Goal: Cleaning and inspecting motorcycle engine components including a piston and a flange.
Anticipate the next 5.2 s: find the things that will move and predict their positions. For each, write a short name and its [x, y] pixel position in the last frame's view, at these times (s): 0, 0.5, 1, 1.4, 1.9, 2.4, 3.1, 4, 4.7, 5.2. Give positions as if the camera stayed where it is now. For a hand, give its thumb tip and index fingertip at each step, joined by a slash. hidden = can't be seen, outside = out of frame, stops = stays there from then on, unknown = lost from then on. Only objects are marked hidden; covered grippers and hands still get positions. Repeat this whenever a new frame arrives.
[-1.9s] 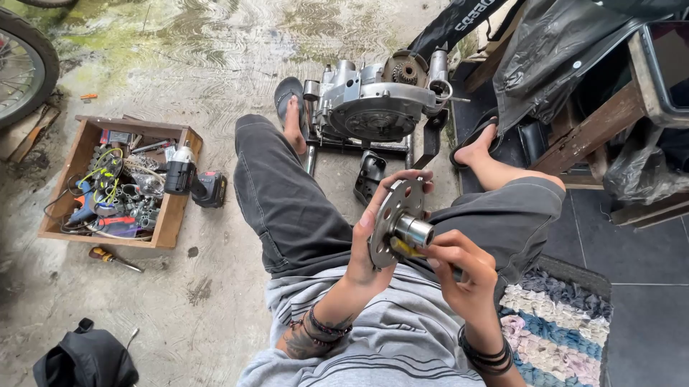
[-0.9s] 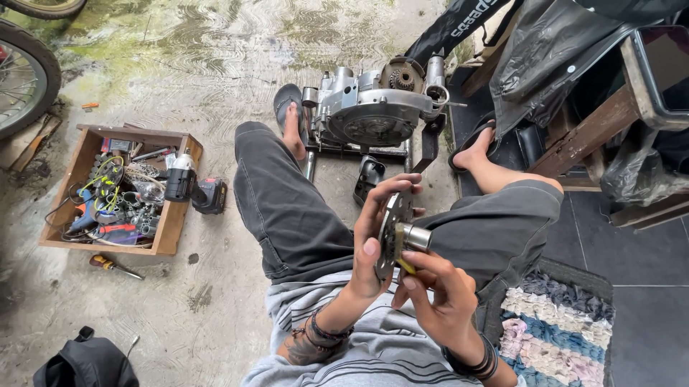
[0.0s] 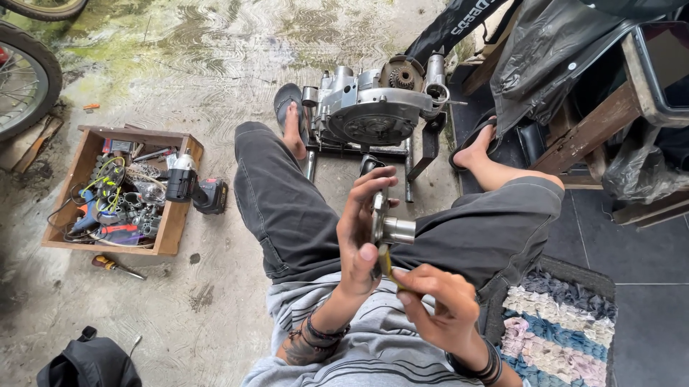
round metal flange with holes and shaft: [383, 228] [387, 228] [383, 233] [383, 232] [382, 231] [378, 239] [368, 244] [367, 239] [382, 230] [390, 241]
yellow-handled wire brush: [398, 282] [427, 250] [440, 243] [446, 240] [439, 246] [421, 257] [418, 251] [423, 252] [436, 221] [427, 231]
left hand: [375, 245]/[392, 182] [355, 215]/[401, 178] [355, 223]/[401, 186] [353, 223]/[399, 186] [352, 222]/[397, 184] [342, 250]/[379, 197] [328, 259]/[366, 206] [325, 248]/[363, 198] [341, 223]/[384, 181] [351, 250]/[412, 188]
right hand: [399, 295]/[395, 277] [417, 267]/[412, 260] [418, 250]/[411, 262] [424, 245]/[416, 255] [415, 254]/[406, 264] [414, 267]/[415, 246] [420, 259]/[421, 250] [412, 256]/[415, 244] [430, 220]/[428, 213] [427, 232]/[425, 228]

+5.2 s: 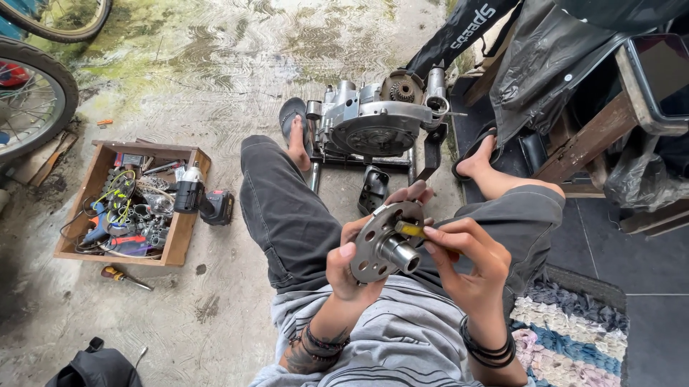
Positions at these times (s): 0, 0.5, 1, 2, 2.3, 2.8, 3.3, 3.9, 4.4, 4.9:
yellow-handled wire brush: [424, 233] [425, 234] [424, 235] [425, 242] [437, 234] [428, 239] [436, 245] [428, 240] stops
left hand: [348, 251]/[408, 191] [357, 258]/[406, 190] [362, 263]/[416, 194] [359, 269]/[408, 198] [361, 265]/[410, 196] [360, 265]/[407, 196] [350, 265]/[389, 203] [349, 282]/[385, 212] [348, 272]/[394, 200] [348, 271]/[394, 199]
right hand: [424, 235]/[422, 230] [425, 236]/[424, 234] [427, 247]/[430, 236] [427, 253]/[429, 242] [432, 242]/[436, 232] [428, 249]/[431, 240] [425, 246]/[430, 239] [429, 245]/[432, 238] [424, 251]/[427, 243] [426, 250]/[430, 244]

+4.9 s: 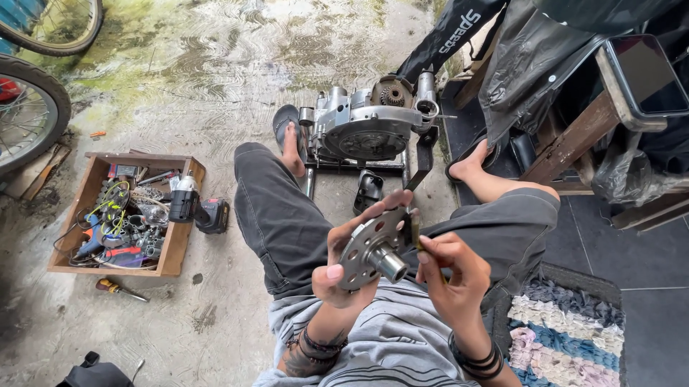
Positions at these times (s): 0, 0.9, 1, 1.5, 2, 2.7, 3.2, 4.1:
round metal flange with holes and shaft: [375, 249] [391, 253] [390, 254] [394, 257] stops
yellow-handled wire brush: [418, 243] [456, 226] [469, 210] [481, 203] [475, 220] [470, 227] [479, 223] [459, 237]
left hand: [341, 276]/[384, 204] [364, 256]/[413, 202] [366, 257]/[415, 202] [372, 258]/[423, 211] [372, 255]/[426, 214] [376, 257]/[428, 218] [375, 258]/[428, 218] [369, 249]/[426, 218]
right hand: [419, 254]/[422, 247] [423, 231]/[411, 241] [434, 217]/[422, 226] [446, 223]/[433, 223] [436, 232]/[423, 236] [428, 240]/[420, 244] [436, 234]/[426, 239] [419, 252]/[409, 252]

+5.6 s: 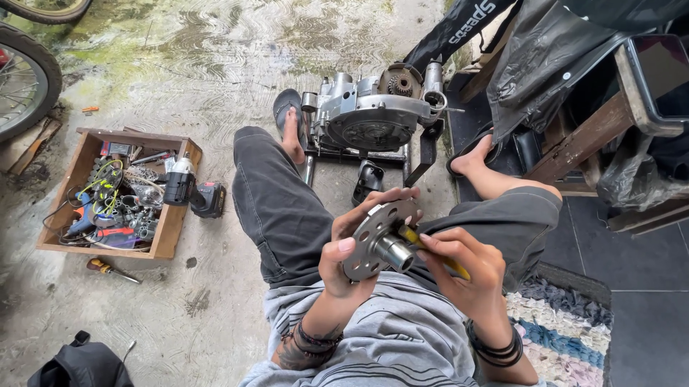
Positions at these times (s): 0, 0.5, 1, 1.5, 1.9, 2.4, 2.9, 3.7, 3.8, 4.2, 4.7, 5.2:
round metal flange with holes and shaft: [381, 240] [385, 246] [388, 248] [390, 249] [389, 247] [389, 247] [390, 242] [449, 232] [440, 237] [472, 228] [467, 228] [446, 233]
yellow-handled wire brush: [434, 252] [443, 244] [446, 248] [438, 259] [437, 255] [452, 246] [460, 257] [485, 267] [480, 269] [486, 270] [483, 272] [479, 272]
left hand: [352, 249]/[400, 192] [354, 260]/[398, 203] [358, 262]/[406, 207] [357, 257]/[405, 210] [357, 254]/[403, 206] [356, 257]/[401, 208] [351, 226]/[397, 194] [415, 248]/[411, 228] [412, 245]/[408, 229] [412, 253]/[426, 221] [413, 246]/[419, 208] [406, 246]/[407, 214]
right hand: [423, 252]/[426, 244] [429, 244]/[436, 234] [432, 247]/[442, 238] [423, 260]/[432, 250] [424, 259]/[434, 250] [440, 247]/[446, 238] [428, 266]/[437, 232] [475, 258]/[486, 238] [466, 261]/[481, 238] [489, 254]/[503, 235] [474, 260]/[492, 240] [460, 266]/[476, 243]

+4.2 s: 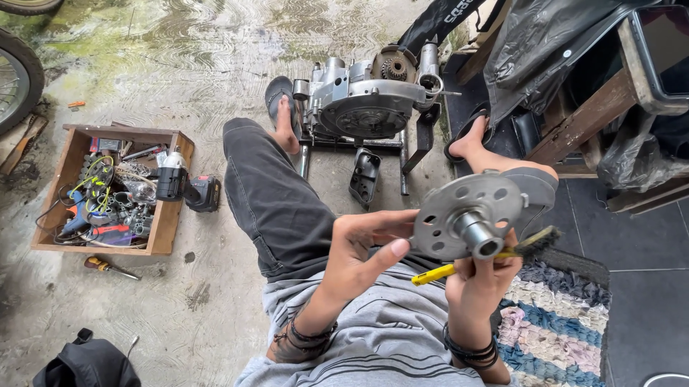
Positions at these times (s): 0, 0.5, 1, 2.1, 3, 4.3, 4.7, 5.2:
round metal flange with holes and shaft: [468, 218] [464, 218] [441, 224] [440, 240] [429, 249] [414, 231] [413, 236] [401, 231]
yellow-handled wire brush: [484, 259] [481, 261] [477, 261] [494, 248] [485, 253] [470, 226] [465, 229] [449, 245]
left hand: [407, 248]/[420, 214] [408, 240]/[413, 200] [400, 240]/[400, 207] [396, 236]/[398, 213] [399, 231]/[400, 210] [395, 229]/[412, 248] [404, 249]/[419, 228] [389, 238]/[404, 222]
right hand: [486, 243]/[500, 223] [472, 250]/[489, 229] [458, 256]/[474, 233] [487, 255]/[480, 208] [447, 246]/[454, 236] [467, 228]/[470, 227] [455, 235]/[473, 230] [438, 246]/[444, 239]

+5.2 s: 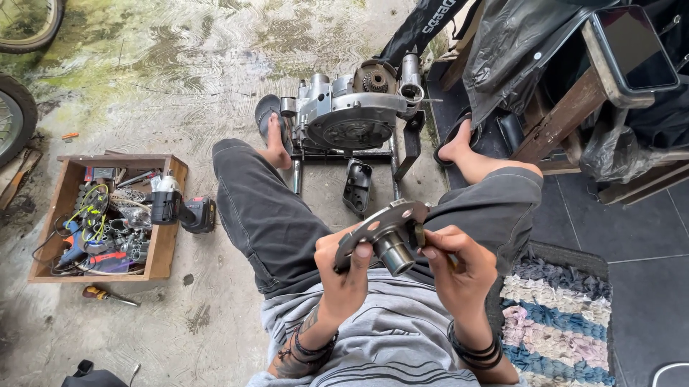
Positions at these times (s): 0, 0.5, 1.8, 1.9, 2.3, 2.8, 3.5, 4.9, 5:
round metal flange with holes and shaft: [382, 235] [378, 233] [374, 227] [371, 220] [380, 211] [382, 211] [375, 214] [367, 200] [376, 202]
yellow-handled wire brush: [433, 246] [438, 241] [416, 262] [416, 247] [446, 226] [403, 247] [398, 264] [386, 255] [393, 238]
left hand: [370, 243]/[385, 227] [364, 236]/[376, 219] [349, 248]/[364, 236] [343, 242]/[355, 219] [348, 227]/[387, 204] [351, 241]/[378, 196] [350, 247]/[368, 185] [342, 222]/[352, 157] [351, 226]/[364, 160]
right hand: [422, 249]/[428, 241] [424, 242]/[429, 238] [399, 259]/[407, 248] [399, 256]/[403, 243] [410, 227]/[413, 226] [396, 249]/[402, 245] [388, 268]/[390, 261] [390, 268]/[377, 249] [396, 253]/[388, 235]

